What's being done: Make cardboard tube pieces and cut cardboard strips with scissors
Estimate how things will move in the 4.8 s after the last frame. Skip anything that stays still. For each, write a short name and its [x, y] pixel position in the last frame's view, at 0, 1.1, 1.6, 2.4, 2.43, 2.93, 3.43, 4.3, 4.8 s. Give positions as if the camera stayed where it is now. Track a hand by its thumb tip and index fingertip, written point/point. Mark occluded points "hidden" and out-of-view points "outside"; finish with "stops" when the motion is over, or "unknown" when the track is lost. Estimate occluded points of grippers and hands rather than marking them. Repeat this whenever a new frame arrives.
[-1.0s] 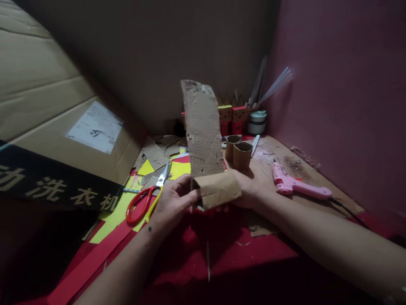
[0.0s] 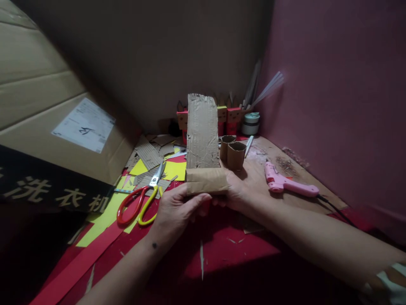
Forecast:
rolled brown cardboard strip: [205, 169] [202, 161] [204, 163] [197, 171] [197, 171] [198, 170] [200, 170] stops
left hand: [210, 196]/[209, 200] [208, 190]/[199, 185] [187, 180]/[182, 169] [190, 194]/[191, 191] [192, 195]/[191, 192] [192, 197]/[194, 187] [203, 188]/[199, 180] [183, 181]/[182, 173] [199, 194]/[201, 186]

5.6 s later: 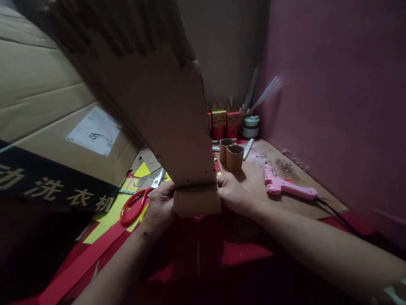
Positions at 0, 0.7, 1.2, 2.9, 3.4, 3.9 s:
rolled brown cardboard strip: [192, 165] [198, 165] [196, 170] [228, 179] [206, 173] [196, 173]
left hand: [190, 194]/[192, 185] [184, 188]/[181, 177] [182, 195]/[191, 195] [184, 184]/[186, 185] [193, 196]/[195, 187] [197, 196]/[198, 185]
right hand: [205, 196]/[197, 195] [207, 190]/[204, 192] [207, 195]/[201, 192] [217, 172]/[210, 175] unknown

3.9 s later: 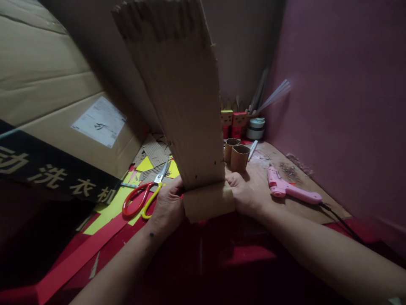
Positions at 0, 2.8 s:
rolled brown cardboard strip: [203, 169] [234, 167]
left hand: [203, 192]/[204, 182] [179, 191]/[179, 185]
right hand: [211, 197]/[212, 198] [249, 163]/[242, 166]

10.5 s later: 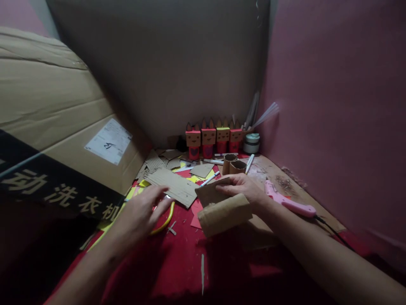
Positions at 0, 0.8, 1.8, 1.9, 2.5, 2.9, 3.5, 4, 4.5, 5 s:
rolled brown cardboard strip: [223, 210] [222, 207] [214, 216] [211, 207] [208, 195] [206, 189] [209, 193] [211, 191] [200, 181] [203, 181]
pink hot glue gun: [287, 201] [287, 201] [287, 201] [287, 201] [287, 201] [287, 201] [287, 201] [287, 201] [278, 197] [280, 196]
right hand: [215, 191]/[210, 187] [225, 198]/[215, 189] [224, 208]/[207, 209] [230, 203]/[214, 196] [217, 195]/[221, 204] [218, 198]/[219, 203] [219, 192]/[222, 198] [223, 182]/[225, 189] [289, 206]/[276, 180] [273, 214]/[257, 190]

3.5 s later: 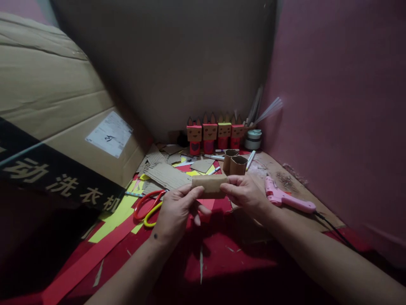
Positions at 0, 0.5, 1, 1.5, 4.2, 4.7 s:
rolled brown cardboard strip: [209, 186] [211, 185] [201, 175] [203, 175] [205, 179] [206, 178]
pink hot glue gun: [285, 198] [285, 198] [278, 193] [281, 190] [253, 198] [256, 197]
right hand: [220, 185]/[222, 192] [223, 176]/[226, 183] [289, 202]/[277, 176] [273, 207]/[257, 184] [251, 209]/[236, 186] [256, 208]/[244, 185]

